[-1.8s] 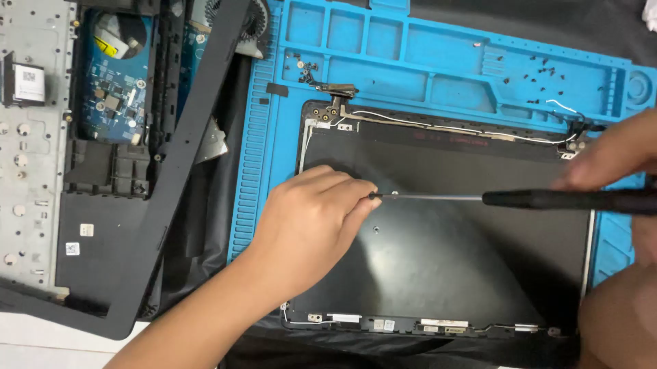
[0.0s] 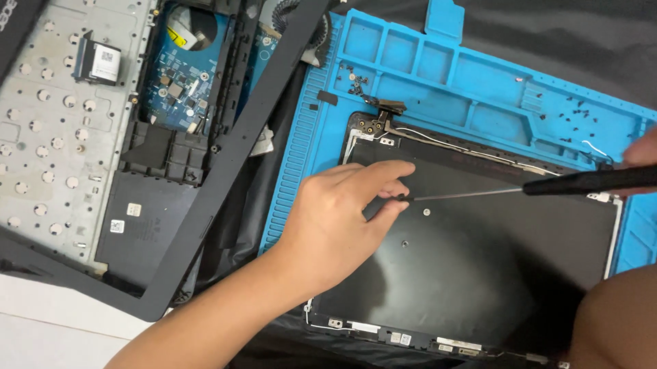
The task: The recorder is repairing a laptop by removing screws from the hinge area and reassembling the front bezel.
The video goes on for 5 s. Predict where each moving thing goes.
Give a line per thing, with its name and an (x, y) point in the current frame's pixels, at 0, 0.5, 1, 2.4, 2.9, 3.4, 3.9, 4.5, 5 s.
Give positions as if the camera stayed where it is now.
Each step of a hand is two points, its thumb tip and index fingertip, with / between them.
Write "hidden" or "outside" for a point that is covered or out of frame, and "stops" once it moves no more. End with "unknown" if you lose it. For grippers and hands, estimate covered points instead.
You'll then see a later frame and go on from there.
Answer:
black screwdriver with blue cap: hidden hidden (540, 181) (518, 99) (496, 95) (490, 93) (467, 89) (456, 89) (445, 88)
small black screw: (402, 198) (401, 195) (399, 193) (401, 135) (396, 131) (391, 130) (388, 130) (398, 130) (398, 129)
left hand: (401, 204)/(405, 168) (401, 202)/(401, 171) (403, 199)/(405, 169) (394, 201)/(371, 134) stops

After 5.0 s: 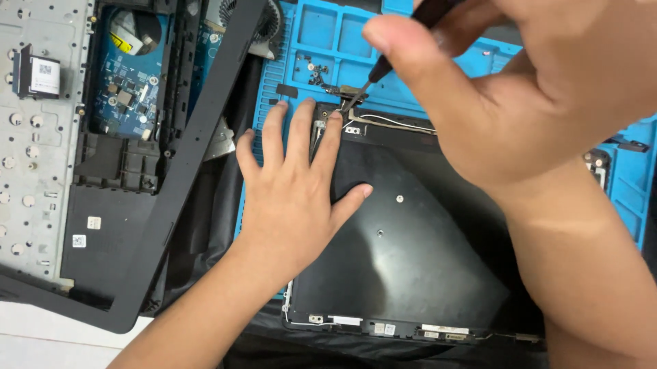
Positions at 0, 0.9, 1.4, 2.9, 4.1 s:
black screwdriver with blue cap: (385, 63) (370, 50) (373, 48) (475, 67) (523, 18)
left hand: (367, 188)/(332, 116) (367, 188)/(330, 116) (367, 187)/(328, 116) (367, 257)/(362, 254) (319, 154)/(328, 149)
right hand: (424, 53)/(438, 15) (399, 58)/(417, 42) (385, 56)/(400, 41) (388, 85)/(385, 60) (403, 88)/(407, 80)

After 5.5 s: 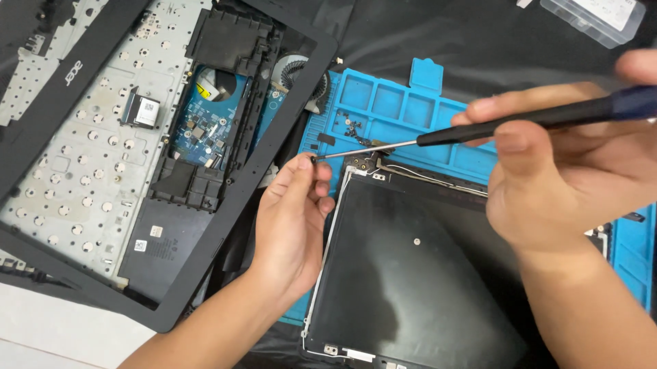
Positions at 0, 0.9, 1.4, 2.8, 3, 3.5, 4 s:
black screwdriver with blue cap: (460, 134) (421, 141) (453, 124) (479, 109) (486, 110) (516, 106) (498, 117)
small black screw: (313, 159) (297, 155) (303, 155) (330, 156) (323, 157) (325, 161) (327, 165)
left hand: (303, 161)/(314, 162) (291, 156)/(299, 162) (295, 156)/(306, 160) (332, 166)/(334, 164) (316, 158)/(321, 162) (332, 179)/(324, 172) (320, 168)/(323, 177)
right hand: (514, 126)/(601, 65) (470, 143)/(529, 88) (511, 116)/(593, 34) (560, 78)/(583, 35) (588, 85)/(583, 33) outside (603, 86)/(546, 99)

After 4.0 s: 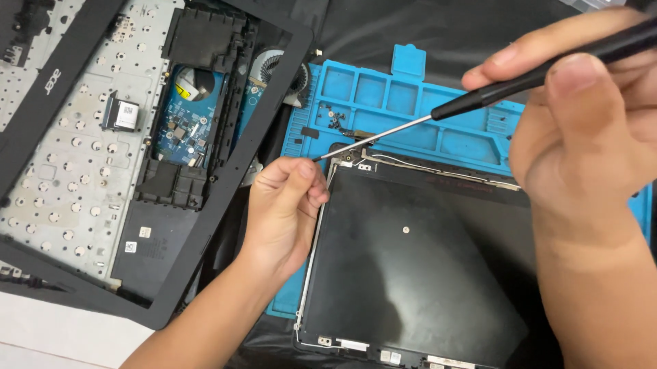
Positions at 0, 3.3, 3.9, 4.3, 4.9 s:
black screwdriver with blue cap: (474, 100) hidden hidden hidden (453, 116)
small black screw: (314, 161) (330, 171) (338, 164) (343, 163) (360, 159)
left hand: (307, 165)/(311, 174) (321, 169)/(321, 182) (333, 174)/(336, 165) (326, 173)/(341, 166) (346, 188)/(346, 170)

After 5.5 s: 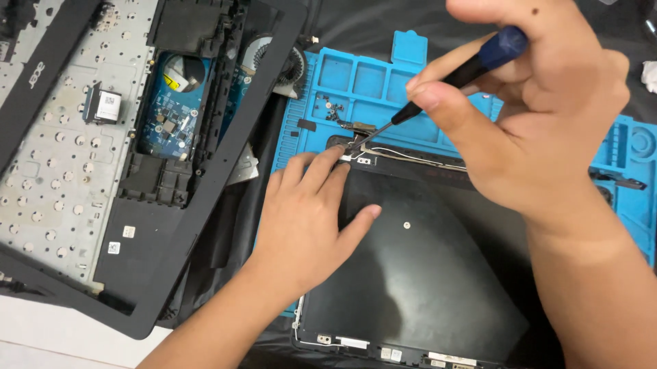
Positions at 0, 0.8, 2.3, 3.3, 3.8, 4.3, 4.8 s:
black screwdriver with blue cap: (414, 107) (375, 82) (388, 118) (408, 112) (415, 105) (404, 112) (377, 120)
left hand: (373, 212)/(342, 168) (369, 217)/(339, 165) (361, 220)/(338, 167) (360, 219)/(337, 165) (355, 216)/(339, 167) stops
right hand: (444, 91)/(476, 38) (382, 49)/outside (367, 116)/(360, 48) (388, 106)/(384, 55) (403, 97)/(412, 63) (386, 120)/(418, 87) (373, 121)/(390, 92)

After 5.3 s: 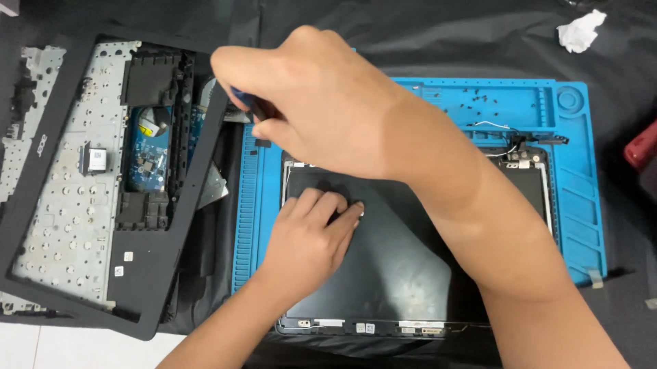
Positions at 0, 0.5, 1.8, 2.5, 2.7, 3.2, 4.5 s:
black screwdriver with blue cap: (264, 113) (329, 68) (265, 89) (266, 88) (257, 90) (250, 118) (309, 65)
small silver flat-head screw: (361, 214) hidden (242, 150) (243, 151) (246, 151) (234, 156) (269, 139)
left hand: (351, 226)/(359, 207) (348, 230)/(351, 220) (229, 154)/(237, 156) (231, 154)/(238, 154) (234, 154)/(242, 154) (238, 157)/(247, 154) (263, 165)/(262, 142)
right hand: (261, 122)/(259, 93) (330, 50)/(335, 35) (296, 80)/(314, 33) (300, 85)/(318, 44) (268, 82)/(277, 28) (252, 121)/(280, 97) (349, 35)/(332, 11)

